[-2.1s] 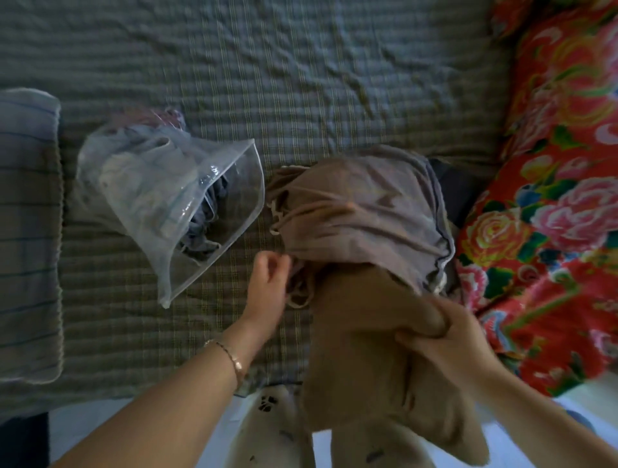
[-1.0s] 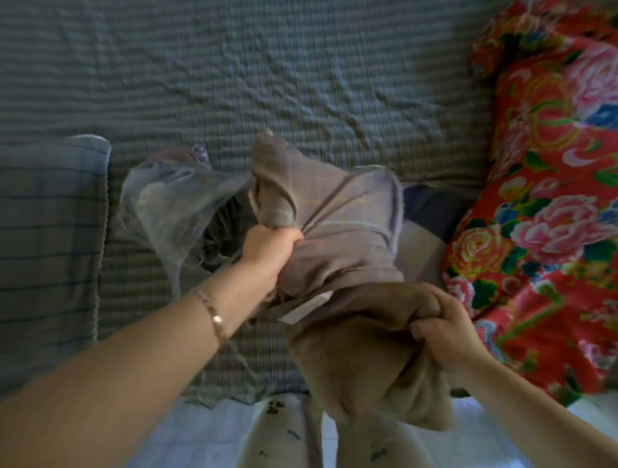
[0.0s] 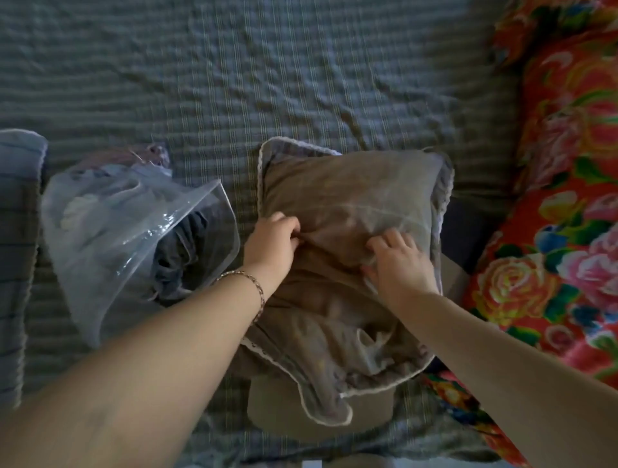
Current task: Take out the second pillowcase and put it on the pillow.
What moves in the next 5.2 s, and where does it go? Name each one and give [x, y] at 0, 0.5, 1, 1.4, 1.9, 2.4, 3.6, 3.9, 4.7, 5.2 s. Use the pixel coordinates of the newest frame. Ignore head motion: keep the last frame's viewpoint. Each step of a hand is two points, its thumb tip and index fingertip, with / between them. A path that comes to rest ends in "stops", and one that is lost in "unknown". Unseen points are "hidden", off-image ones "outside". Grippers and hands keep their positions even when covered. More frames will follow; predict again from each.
brown plaid pillowcase: [343, 261] [351, 267] [345, 273] [348, 288] [342, 299] [330, 318] [332, 212] [332, 244] [330, 245] [332, 238]
plain tan pillow: [290, 413] [277, 421] [282, 431] hidden hidden hidden [337, 361] [350, 395] [310, 379] [327, 376]
left hand: [296, 238]/[297, 230] [307, 307]/[307, 283] [300, 335]/[292, 340] [267, 363]/[269, 357] [275, 382]/[273, 382] [407, 283]/[317, 230] [308, 306]/[307, 285] [285, 371]/[296, 372] [298, 334]/[284, 334] [295, 372]/[294, 361]
right hand: [362, 260]/[367, 241] [410, 338]/[413, 343] [355, 336]/[361, 343] [370, 422]/[374, 398] [401, 407]/[439, 369] [338, 419]/[335, 376] [368, 309]/[385, 283] [416, 382]/[417, 377] [276, 393]/[365, 353] [334, 350]/[352, 365]

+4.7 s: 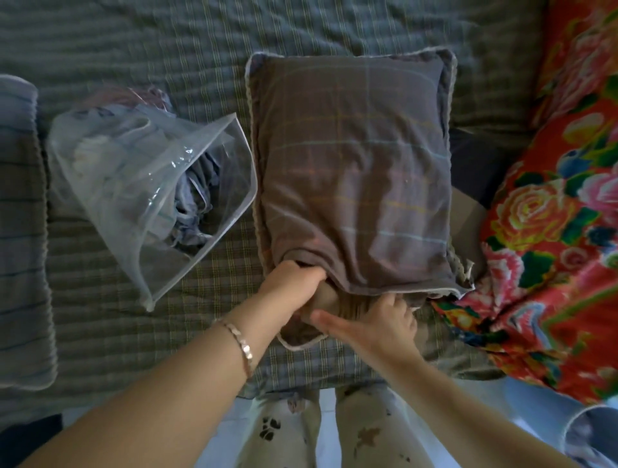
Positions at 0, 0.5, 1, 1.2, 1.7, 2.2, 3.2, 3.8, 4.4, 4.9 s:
brown plaid pillowcase: [352, 178] [355, 171] [354, 173] [348, 170] [350, 177] [351, 176] [352, 205] [346, 203] [347, 214] [365, 214]
plain tan pillow: [338, 307] [355, 302] [369, 295] [366, 292] [353, 299] [351, 303] [353, 313] [359, 313] [353, 326] [367, 328]
left hand: [324, 267]/[308, 270] [322, 303]/[320, 294] [324, 363]/[331, 357] [336, 394]/[338, 374] [325, 381]/[327, 374] [317, 372]/[327, 344] [257, 353]/[281, 358] [246, 390]/[270, 387] [305, 337]/[289, 344] [427, 345]/[436, 338]
right hand: [310, 315]/[388, 283] [360, 279]/[379, 290] [373, 257]/[392, 263] [368, 250]/[383, 257] [359, 262]/[379, 276] [360, 266]/[384, 277] [320, 318]/[360, 315] [294, 313]/[299, 298] [404, 373]/[425, 386] [447, 405]/[462, 409]

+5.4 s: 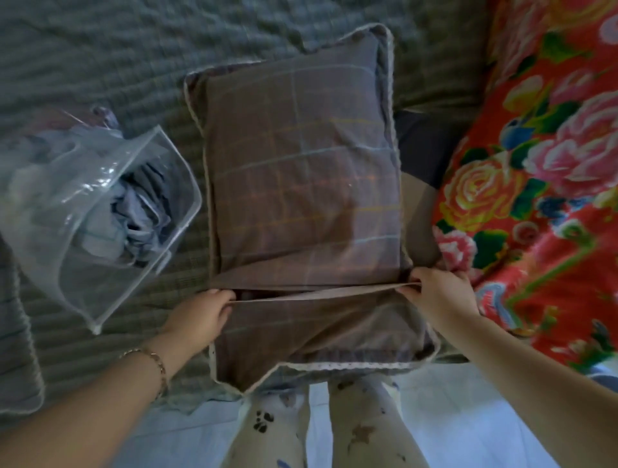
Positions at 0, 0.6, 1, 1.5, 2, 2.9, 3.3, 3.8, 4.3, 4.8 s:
brown plaid pillowcase: [307, 212] [304, 206] [293, 203] [296, 209] stops
left hand: [235, 305]/[238, 299] [232, 299]/[231, 296] [221, 311]/[225, 310] [199, 310]/[205, 314] [225, 306]/[222, 273] [222, 290]/[213, 297] [219, 294]/[209, 300] [247, 302]/[228, 273] [191, 299]/[196, 298] [214, 297]/[201, 293]
right hand: [396, 279]/[407, 280] [235, 315]/[238, 298] [217, 309]/[227, 301] [279, 312]/[270, 319] [252, 312]/[260, 293] [247, 310]/[252, 307] [229, 317]/[231, 313] [249, 305]/[251, 312] [292, 302]/[291, 311] [415, 283]/[415, 301]

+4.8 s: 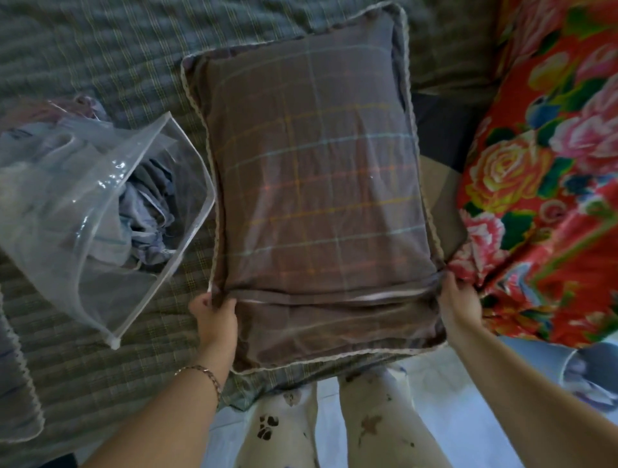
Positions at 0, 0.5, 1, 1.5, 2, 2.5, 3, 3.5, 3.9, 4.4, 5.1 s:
brown plaid pillowcase: [317, 198] [327, 227] outside hidden outside outside outside outside outside outside outside
left hand: [231, 298]/[216, 295] [258, 269]/[252, 267] unknown
right hand: [440, 268]/[438, 287] [404, 268]/[410, 266] unknown

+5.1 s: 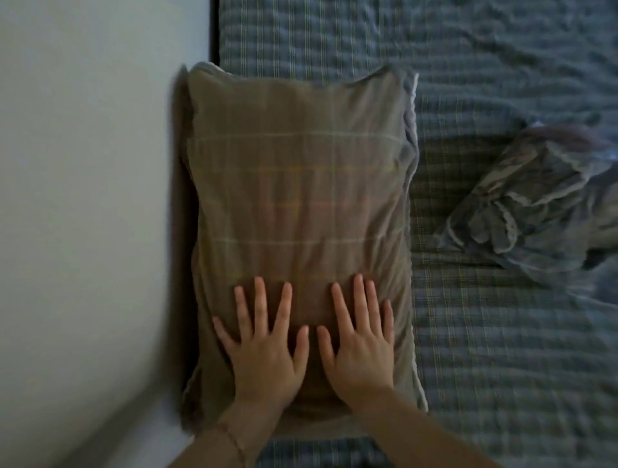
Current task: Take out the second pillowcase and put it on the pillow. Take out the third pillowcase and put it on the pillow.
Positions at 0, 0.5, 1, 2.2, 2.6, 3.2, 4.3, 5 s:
brown plaid pillowcase: [304, 246] [365, 278] [429, 238] stops
clear plastic zip bag: [539, 207] [539, 207] [539, 207] outside outside stops
gray pillowcase with blue stripes: [550, 207] [550, 207] [550, 207] outside hidden hidden hidden outside
left hand: [304, 330]/[288, 287] [385, 342]/[353, 304] outside outside unknown
right hand: [320, 325]/[336, 285] [453, 428]/[437, 403] outside unknown

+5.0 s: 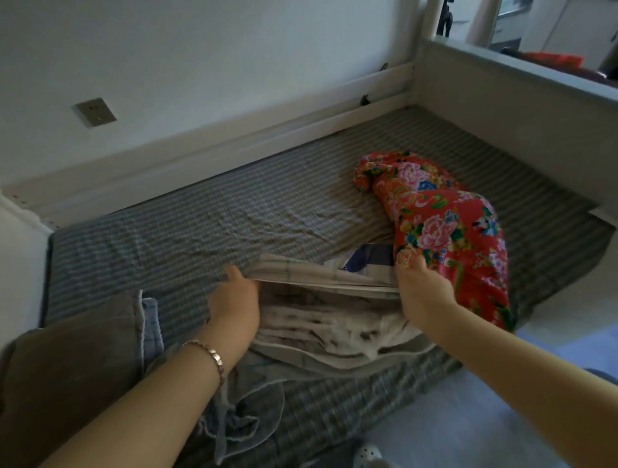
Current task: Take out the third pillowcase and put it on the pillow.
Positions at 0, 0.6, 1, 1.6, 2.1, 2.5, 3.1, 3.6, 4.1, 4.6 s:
gray pillowcase with blue stripes: [328, 318] [371, 335] [361, 356] [354, 313] [353, 304] [343, 274] [365, 254] [366, 254] [367, 257] [347, 258]
red floral pillow: [454, 246] [454, 246] [454, 246] [454, 246] [454, 246] [454, 246] [451, 238] [434, 235] [433, 248] [420, 244]
left hand: [237, 292]/[229, 273] [321, 305]/[310, 286] [329, 324]/[341, 322] [324, 289]/[325, 284] [308, 303]/[340, 293] [324, 275]/[318, 267] [370, 255]/[360, 249] [374, 221]/[362, 242] [374, 233]/[366, 247] [334, 250]/[336, 252]
right hand: [404, 284]/[400, 257] [387, 334]/[383, 306] [394, 318]/[376, 307] [391, 294]/[383, 285] [411, 280]/[405, 262] [366, 267]/[368, 256] [412, 233]/[428, 222] [446, 237]/[435, 236] [427, 236]/[432, 228] [437, 243]/[433, 232]

